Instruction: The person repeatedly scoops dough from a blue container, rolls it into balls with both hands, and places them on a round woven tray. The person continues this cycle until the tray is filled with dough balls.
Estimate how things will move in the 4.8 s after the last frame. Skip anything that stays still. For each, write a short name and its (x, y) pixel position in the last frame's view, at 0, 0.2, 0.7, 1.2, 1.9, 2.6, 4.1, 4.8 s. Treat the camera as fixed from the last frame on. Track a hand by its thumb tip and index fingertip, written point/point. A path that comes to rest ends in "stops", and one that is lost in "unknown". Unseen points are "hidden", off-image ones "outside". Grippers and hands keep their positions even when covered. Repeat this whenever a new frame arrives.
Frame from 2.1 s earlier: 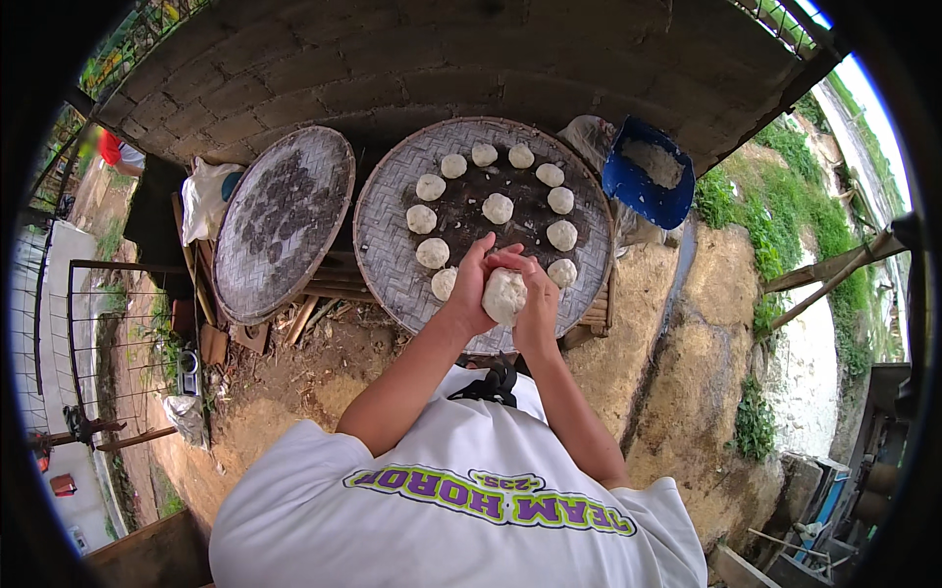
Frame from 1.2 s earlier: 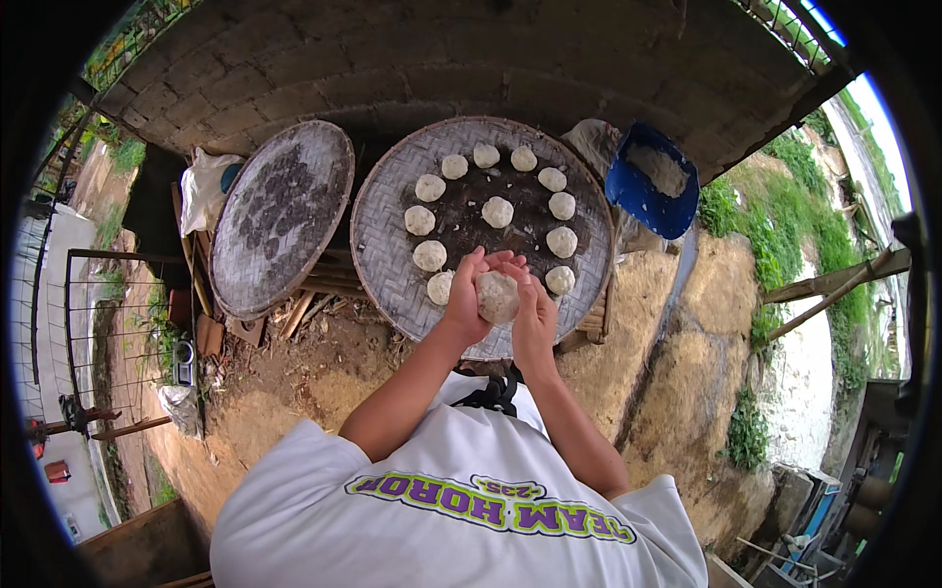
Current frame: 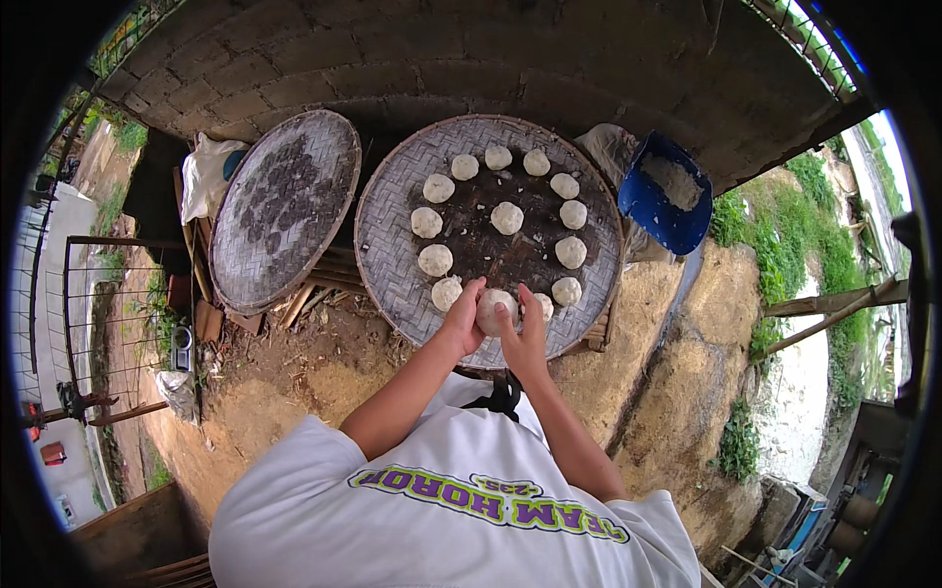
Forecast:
white dough ball: (496, 310) (503, 295) (499, 265) (504, 256) stops
white dough ball: hidden hidden hidden hidden (640, 166) (648, 179) (646, 194) (661, 222)
left hand: (482, 277)/(502, 286) (500, 266)/(504, 273) (500, 265)/(492, 250) (624, 186)/(619, 168) (613, 185)/(612, 175) stops
right hand: (505, 301)/(519, 285) (509, 283)/(505, 280) (579, 238)/(581, 233) (650, 175)/(664, 163) (636, 163)/(645, 162) (660, 174)/(658, 166) (642, 180)/(648, 177) (649, 215)/(653, 215)

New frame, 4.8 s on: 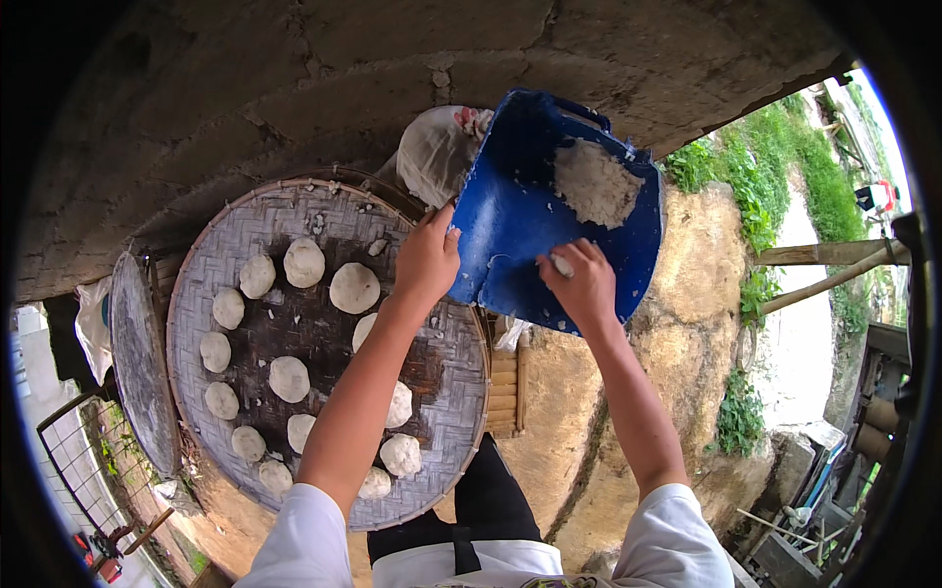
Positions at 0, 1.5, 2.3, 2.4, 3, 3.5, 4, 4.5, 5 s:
white dough ball: (565, 265) (299, 577) (286, 585) outside (280, 580) outside (286, 562) (298, 515) (284, 394)
left hand: (454, 231)/(451, 208) (263, 514)/(306, 528) (234, 536)/(273, 539) (242, 548)/(286, 559) (220, 532)/(250, 532) (231, 542)/(271, 559) (257, 506)/(291, 520) (271, 482)/(300, 489) (233, 509)/(245, 505)
right hand: (542, 257)/(550, 253) (283, 587)/(275, 565) outside/(281, 576) outside/(273, 585) (281, 585)/(265, 557) outside (270, 570)/(261, 545) (282, 513)/(290, 492) (286, 410)/(283, 372)

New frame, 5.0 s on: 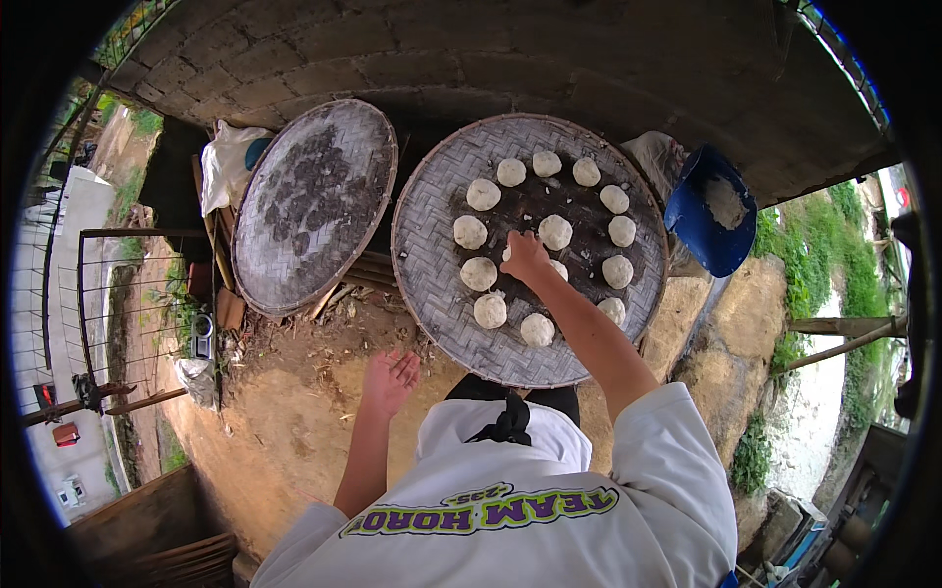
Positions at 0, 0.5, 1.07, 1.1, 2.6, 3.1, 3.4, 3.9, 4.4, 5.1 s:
white dough ball: hidden hidden hidden hidden (692, 185) (697, 188) (687, 197) (696, 218) (706, 215) (702, 209)
left hand: (385, 351)/(398, 352) (401, 354)/(414, 356) (563, 299)/(568, 307) (589, 292)/(591, 293) (660, 194)/(658, 190) (660, 196)/(658, 191) (661, 195)/(658, 192) (662, 196)/(658, 189) stops
right hand: (503, 270)/(513, 240) (508, 285)/(500, 256) (672, 224)/(677, 218) (685, 222)/(693, 216) (682, 188)/(696, 178) (689, 186)/(693, 180) (687, 197)/(687, 189) (694, 208)/(704, 199) (713, 203)/(720, 199) (696, 207)/(699, 198)

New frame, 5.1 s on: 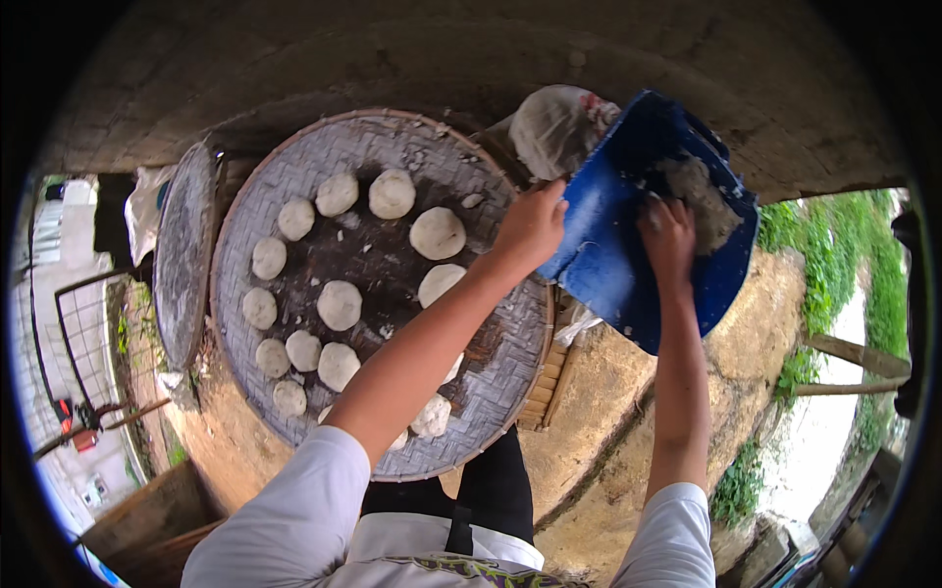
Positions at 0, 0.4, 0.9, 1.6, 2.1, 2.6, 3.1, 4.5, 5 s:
white dough ball: (656, 215) (529, 320) (342, 394) (285, 482) (250, 483) (237, 494) (218, 464) (217, 411) (300, 299)
left hand: (568, 204)/(561, 188) (473, 292)/(507, 252) (301, 347)/(351, 332) (259, 404)/(312, 405) (220, 418)/(265, 417) (217, 420)/(264, 438) (209, 416)/(238, 416) (205, 360)/(233, 359) (292, 274)/(304, 266)
right hand: (646, 211)/(651, 195) (601, 319)/(602, 269) (352, 398)/(382, 356) (279, 478)/(276, 439) (255, 492)/(253, 455) (211, 490)/(210, 466) (198, 477)/(201, 445) (212, 421)/(216, 390) (299, 288)/(321, 277)

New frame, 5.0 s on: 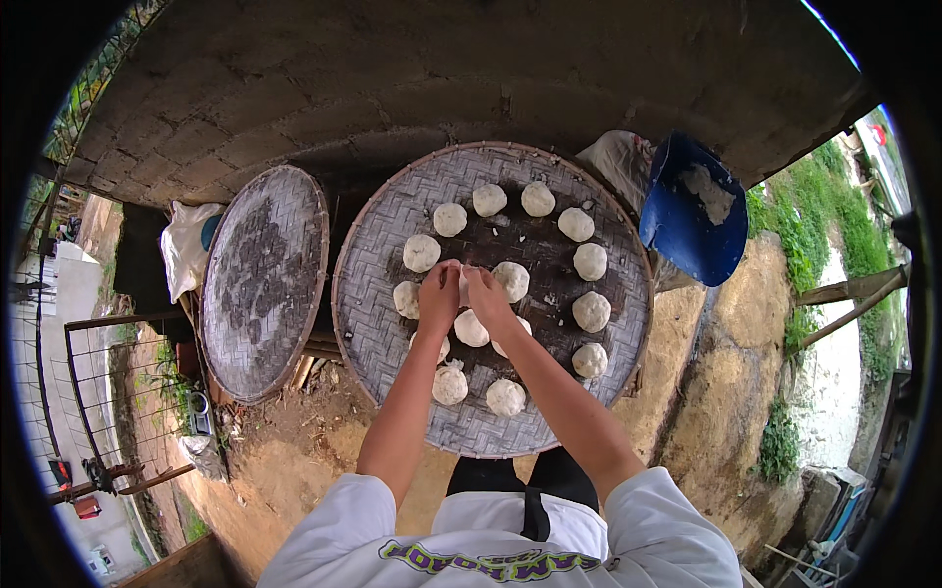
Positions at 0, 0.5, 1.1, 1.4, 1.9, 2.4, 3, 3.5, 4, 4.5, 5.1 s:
white dough ball: hidden hidden (684, 180) (677, 178) (677, 178) (665, 170) (642, 175) (669, 238) (621, 284) (573, 383) (548, 395)
left hand: (452, 263)/(452, 262) (488, 272)/(478, 251) (632, 216)/(636, 195) (632, 215)/(638, 192) (628, 215)/(634, 193) (629, 215)/(635, 193) (634, 219)/(639, 196) (630, 233)/(641, 232) (574, 253)/(606, 244) (536, 327)/(579, 314) (504, 351)/(547, 341)
right hand: (470, 270)/(472, 269) (671, 273)/(663, 267) (677, 189)/(694, 181) (662, 179)/(681, 168) (667, 172)/(681, 171) (653, 163)/(662, 162) (661, 165)/(646, 159) (690, 228)/(676, 219) (615, 263)/(612, 257) (584, 354)/(564, 349) (580, 362)/(553, 359)

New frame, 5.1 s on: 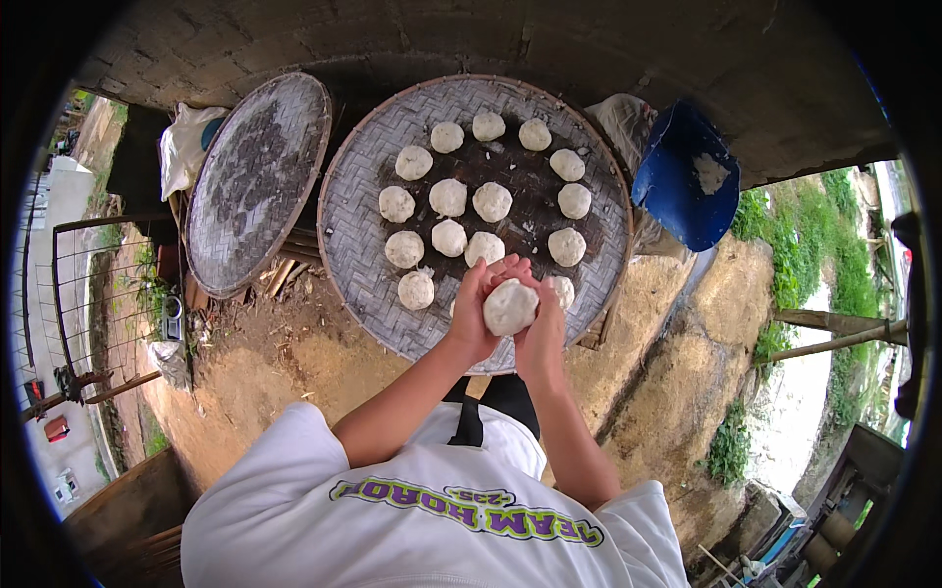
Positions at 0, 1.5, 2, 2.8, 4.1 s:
white dough ball: (509, 307) (514, 306) (496, 323) (490, 316) (533, 219)
left hand: (474, 256)/(518, 258) (458, 223)/(512, 224) (488, 242)/(536, 248) (467, 228)/(532, 231) (526, 216)/(522, 205)
right hand: (545, 279)/(520, 272) (576, 281)/(529, 259) (551, 320)/(527, 272) (552, 302)/(523, 261) (527, 218)/(534, 208)

